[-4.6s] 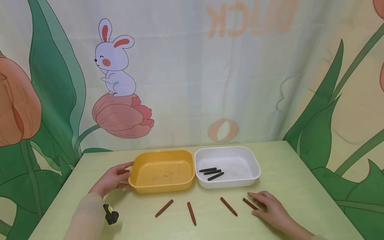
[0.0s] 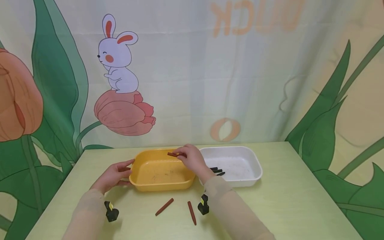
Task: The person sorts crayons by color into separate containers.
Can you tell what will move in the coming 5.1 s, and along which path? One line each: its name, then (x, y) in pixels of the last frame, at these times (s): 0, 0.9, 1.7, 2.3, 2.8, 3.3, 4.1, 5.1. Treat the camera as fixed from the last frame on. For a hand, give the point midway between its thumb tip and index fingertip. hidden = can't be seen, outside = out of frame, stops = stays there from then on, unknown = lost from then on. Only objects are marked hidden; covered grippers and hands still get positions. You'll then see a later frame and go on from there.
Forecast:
reddish-brown crayon: (176, 155) (176, 178) stops
right hand: (177, 152) (187, 156) (207, 167) (218, 179) (223, 192) (225, 194) (223, 197) (224, 200)

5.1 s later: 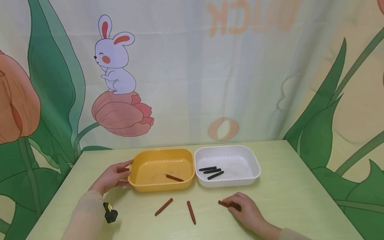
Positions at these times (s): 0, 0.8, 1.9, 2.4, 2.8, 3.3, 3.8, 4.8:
reddish-brown crayon: (229, 205) (223, 199) (207, 179) (199, 173) (193, 170) (185, 163) (181, 157) (177, 155)
right hand: (223, 199) (218, 193) (204, 175) (196, 169) (191, 165) (183, 159) (180, 153) (178, 152)

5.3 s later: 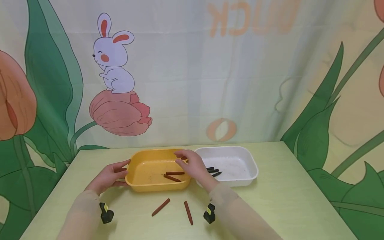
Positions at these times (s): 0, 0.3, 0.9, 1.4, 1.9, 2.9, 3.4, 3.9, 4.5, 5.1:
reddish-brown crayon: (188, 213) (188, 213) (188, 213) (188, 213) (188, 213) (188, 213) (189, 214) (189, 216) (185, 210) (181, 203)
right hand: (177, 154) (179, 159) (182, 171) (183, 184) (184, 199) (187, 209) (188, 209) (188, 208) (184, 204) (181, 196)

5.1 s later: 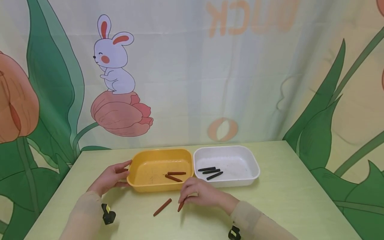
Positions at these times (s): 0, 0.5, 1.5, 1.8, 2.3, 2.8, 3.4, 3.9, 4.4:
reddish-brown crayon: (182, 203) (179, 194) (175, 175) (175, 170) (175, 162) (174, 158) (174, 155) (175, 162) (175, 162)
right hand: (183, 196) (179, 189) (176, 171) (176, 166) (175, 159) (174, 155) (175, 152) (173, 151) (172, 157)

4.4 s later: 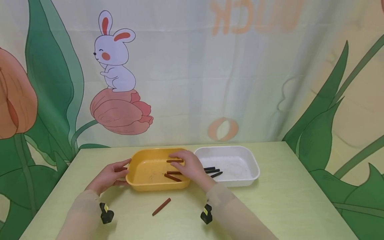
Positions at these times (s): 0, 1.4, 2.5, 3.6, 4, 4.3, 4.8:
reddish-brown crayon: (161, 207) (161, 207) (161, 207) (161, 207) (163, 210) (165, 213) (166, 214)
right hand: (172, 157) (173, 176) (163, 199) (162, 206) (163, 206) (164, 207) (165, 208)

